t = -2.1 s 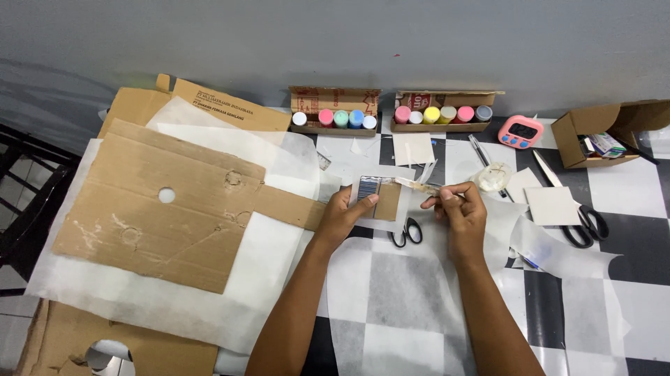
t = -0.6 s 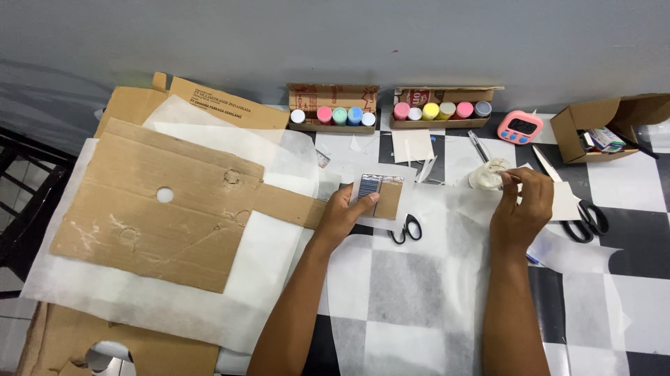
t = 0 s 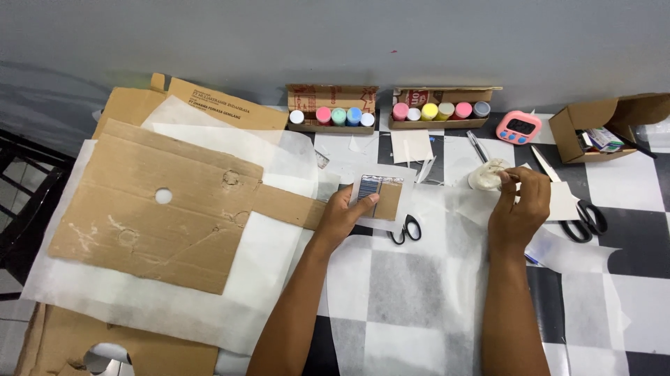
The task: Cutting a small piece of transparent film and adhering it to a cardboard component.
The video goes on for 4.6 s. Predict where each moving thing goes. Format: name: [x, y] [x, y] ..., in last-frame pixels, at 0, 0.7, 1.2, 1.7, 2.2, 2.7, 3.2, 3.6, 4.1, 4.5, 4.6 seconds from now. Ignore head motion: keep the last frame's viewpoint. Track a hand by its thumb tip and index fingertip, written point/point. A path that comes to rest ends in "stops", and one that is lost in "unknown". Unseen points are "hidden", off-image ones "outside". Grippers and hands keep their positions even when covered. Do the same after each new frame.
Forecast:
glue spatula: [508, 175] [507, 175] [515, 176] [516, 173] [498, 174] [503, 173] [420, 189] [419, 182] stops
right hand: [508, 171]/[508, 173] [503, 170]/[505, 173] [531, 173]/[528, 177] [521, 172]/[519, 171] [496, 172]/[496, 172] [538, 175]/[533, 176] [437, 197]/[434, 184] [443, 192]/[439, 178] [438, 193]/[434, 179] [430, 193]/[427, 179] [431, 192]/[428, 179]

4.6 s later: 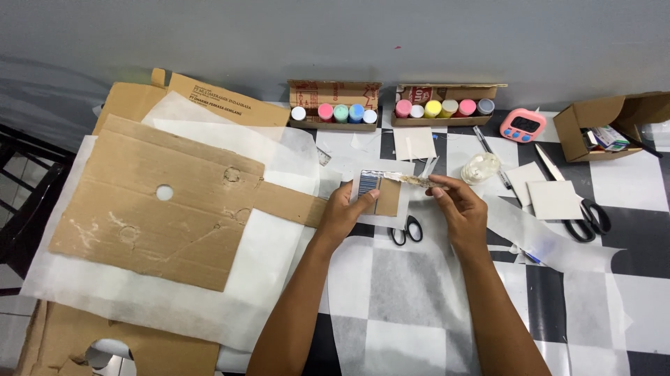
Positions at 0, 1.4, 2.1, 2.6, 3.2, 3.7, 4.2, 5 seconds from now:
glue spatula: [417, 181] [415, 182] [420, 181] [422, 182] [419, 182] [424, 180] [420, 182] [501, 173]
left hand: [378, 191]/[380, 190] [376, 189]/[379, 188] [375, 190]/[377, 188] [381, 194]/[382, 193] [375, 191]/[378, 191] [376, 188]/[377, 186] [377, 189]/[378, 188] [371, 186]/[373, 176]
right hand: [433, 189]/[431, 176] [430, 190]/[427, 176] [437, 189]/[435, 174] [439, 188]/[436, 174] [434, 190]/[433, 176] [443, 188]/[441, 175] [437, 189]/[434, 177] [519, 191]/[513, 174]

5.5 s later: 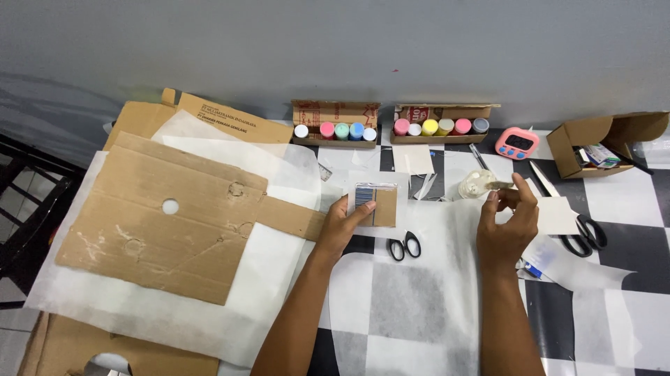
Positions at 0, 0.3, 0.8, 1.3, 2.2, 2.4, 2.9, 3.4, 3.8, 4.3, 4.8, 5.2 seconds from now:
small cardboard square with translucent film: [376, 205] [374, 204] [372, 202] [372, 201] [387, 216] [387, 218] [387, 222] [383, 222] [381, 220] [379, 220] [376, 217] [375, 223]
glue spatula: [497, 186] [483, 166] stops
left hand: [377, 202]/[377, 201] [376, 202]/[376, 200] [374, 199]/[375, 198] [371, 200]/[371, 200] [382, 216]/[387, 213] [381, 218]/[385, 217] [382, 217]/[386, 214] [383, 213]/[383, 207] [378, 212]/[379, 206] [374, 201]/[372, 209] [365, 200]/[371, 207] [373, 199]/[374, 210]
right hand: [499, 194]/[516, 176] [459, 203]/[459, 207] [411, 219]/[408, 221] [400, 190]/[393, 196] [402, 191]/[396, 198] [400, 194]/[397, 201] [398, 204]/[397, 202] [394, 203]/[394, 199] [391, 201]/[390, 194] [388, 202]/[387, 196] [389, 200]/[387, 197] [389, 206]/[388, 204]

